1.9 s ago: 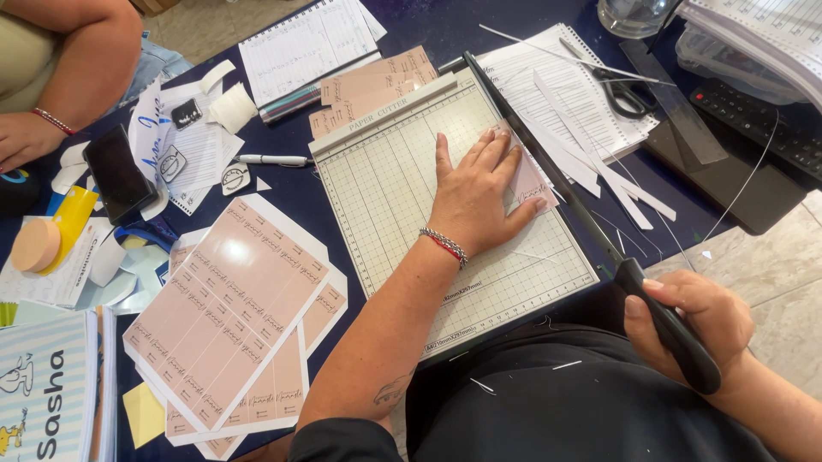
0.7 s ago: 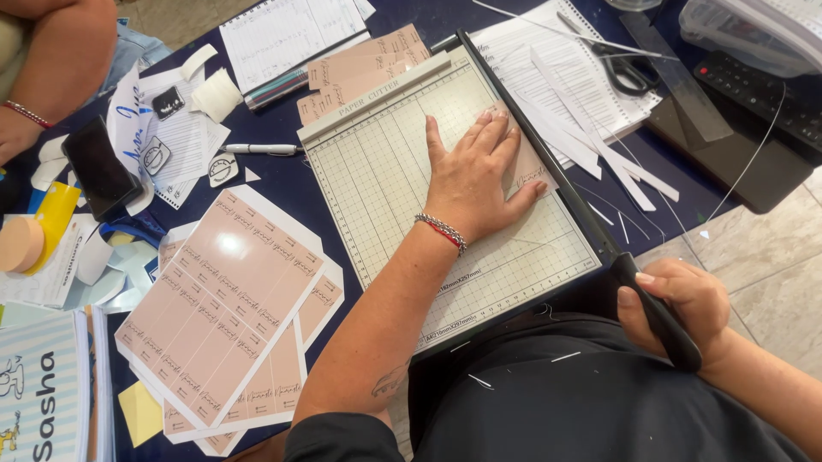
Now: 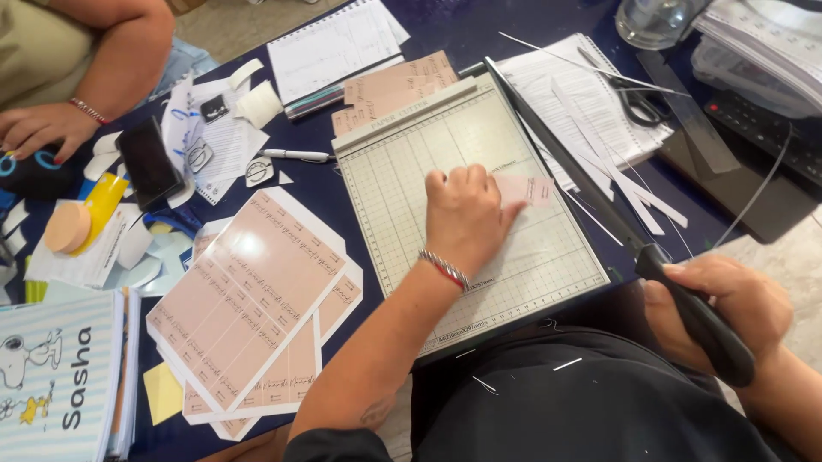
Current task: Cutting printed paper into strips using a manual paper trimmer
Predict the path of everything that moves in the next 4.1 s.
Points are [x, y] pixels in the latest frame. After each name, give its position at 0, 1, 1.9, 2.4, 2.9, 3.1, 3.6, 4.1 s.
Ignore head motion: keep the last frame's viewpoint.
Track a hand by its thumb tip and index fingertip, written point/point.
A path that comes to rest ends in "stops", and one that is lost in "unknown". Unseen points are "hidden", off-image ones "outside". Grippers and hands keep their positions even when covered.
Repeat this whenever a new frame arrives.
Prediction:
black paper cutter blade arm with handle: [629, 240] [634, 198] [631, 217] [608, 223] [611, 225] [610, 226] [605, 249] [586, 246]
small pink printed strip: [511, 191] [500, 194] [502, 188] [497, 187] [498, 187] [500, 187] [478, 240] [428, 335]
thin white paper sliver: hidden [507, 181] [544, 331] stops
left hand: [531, 204]/[482, 204] [543, 134]/[535, 123] [560, 226]/[539, 178] [562, 227]/[540, 175] [563, 229]/[542, 174] [563, 229]/[543, 175] [536, 301]/[515, 233] [416, 347]/[422, 353]
right hand: [645, 284]/[685, 275] [675, 247]/[687, 236] [651, 281]/[662, 264] [636, 298]/[651, 288] [633, 302]/[651, 293] [631, 303]/[649, 297] [612, 307]/[629, 278] [632, 282]/[641, 246]

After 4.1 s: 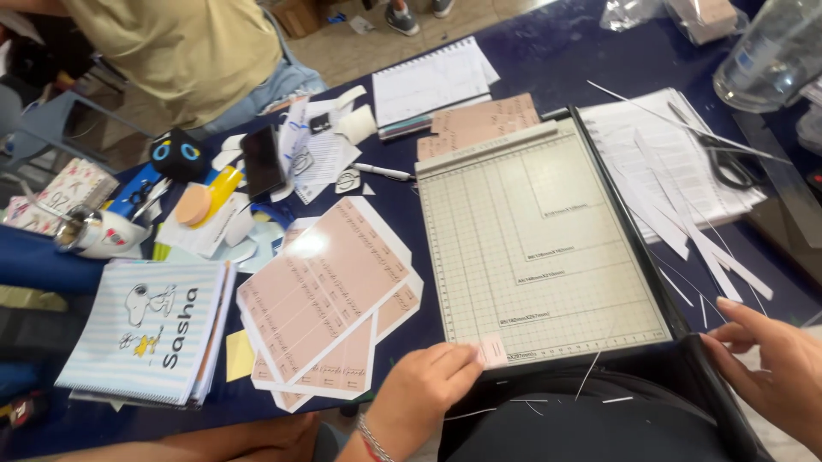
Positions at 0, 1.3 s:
left hand: [468, 360]/[473, 367] [459, 317]/[453, 297]
right hand: [705, 345]/[720, 308] [634, 357]/[585, 340]

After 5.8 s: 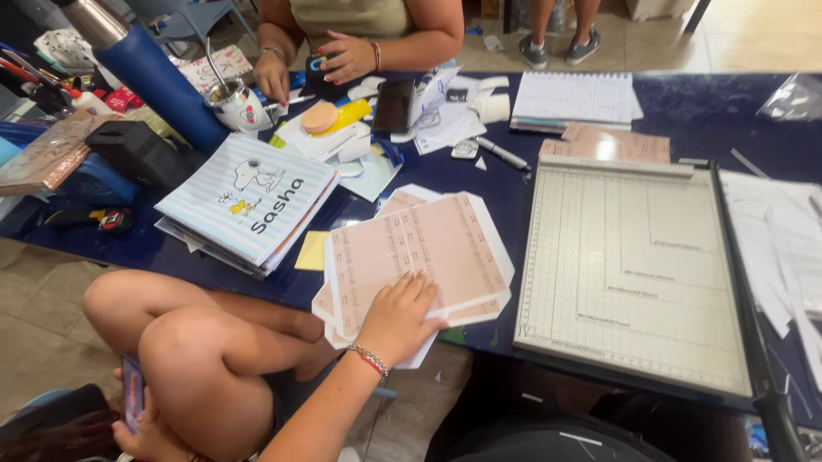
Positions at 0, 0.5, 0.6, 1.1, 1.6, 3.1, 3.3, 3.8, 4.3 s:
black paper cutter blade arm with handle: [751, 334] [751, 334] [751, 334] [771, 354] outside outside outside outside outside
pink printed sheet with white border: [414, 263] [396, 282] [397, 280] [389, 261] [613, 282] [629, 256] [630, 255] [628, 254] hidden
left hand: [451, 321]/[438, 283] [406, 349]/[411, 322] [395, 336]/[409, 322] [372, 306]/[379, 291] [578, 342]/[604, 335] [729, 322]/[712, 225] stops

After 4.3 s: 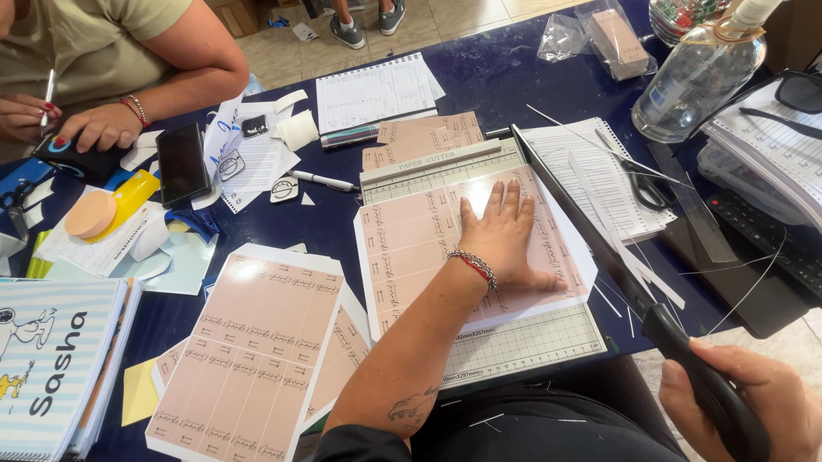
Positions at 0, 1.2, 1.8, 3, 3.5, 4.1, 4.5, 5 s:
black paper cutter blade arm with handle: [638, 295] [636, 297] [637, 298] [599, 315] [653, 271] [654, 274] [642, 280] [637, 287]
pink printed sheet with white border: hidden [473, 256] [471, 254] [472, 258] [453, 333] [450, 273] [471, 257] [472, 254]
right hand: [665, 371]/[701, 351] [669, 378]/[716, 356] [668, 375]/[718, 356] [618, 398]/[651, 387] [677, 318]/[731, 297] [676, 314]/[713, 288] [669, 330]/[697, 305] [665, 342]/[691, 322]

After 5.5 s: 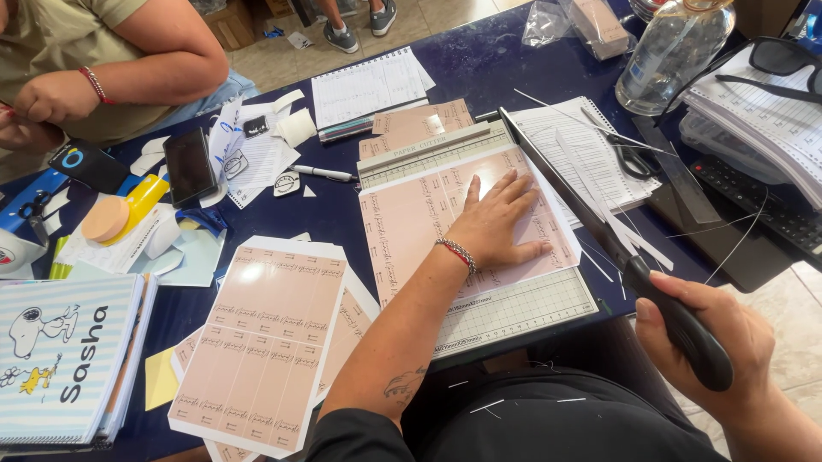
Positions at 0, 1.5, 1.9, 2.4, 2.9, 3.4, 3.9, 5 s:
black paper cutter blade arm with handle: [614, 246] [619, 257] [593, 275] [617, 248] [622, 231] [617, 260] [588, 280] [639, 199]
pink printed sheet with white border: [467, 231] hidden [468, 232] [467, 232] [467, 231] [468, 231] [469, 232] [487, 248]
right hand: [645, 302]/[666, 280] [644, 308]/[668, 284] [621, 345]/[636, 326] [640, 302]/[663, 277] [652, 268]/[673, 246] [639, 310]/[661, 290] [611, 345]/[632, 338] [666, 219]/[682, 199]

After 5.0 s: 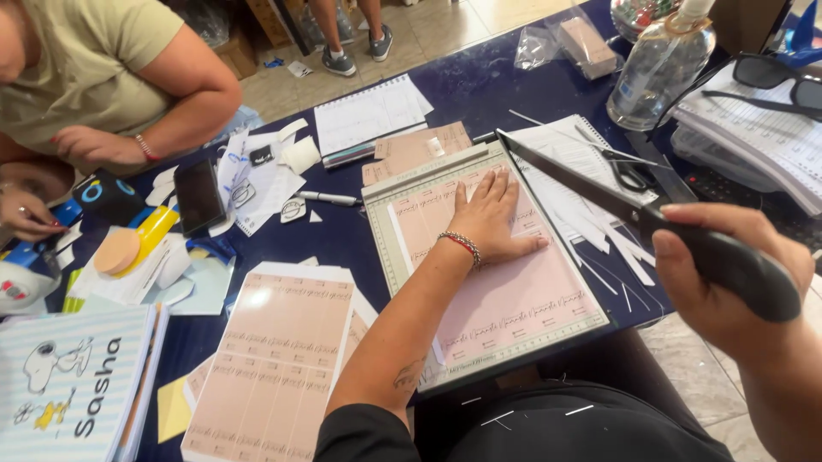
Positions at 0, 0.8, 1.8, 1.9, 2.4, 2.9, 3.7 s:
pink printed sheet with white border: [491, 266] [489, 254] [490, 251] [490, 252] [490, 252] [492, 254] [487, 247]
left hand: [547, 241]/[514, 180] [549, 231]/[515, 170] [549, 229]/[516, 169] [549, 229]/[516, 169] [549, 226]/[515, 165] [518, 167]/[503, 157] [562, 264]/[561, 225]
right hand: [663, 233]/[677, 213] [668, 252]/[677, 228] [668, 250]/[674, 226] [668, 250]/[674, 226] [664, 254]/[673, 229] [663, 247]/[670, 224] [665, 234]/[670, 216]

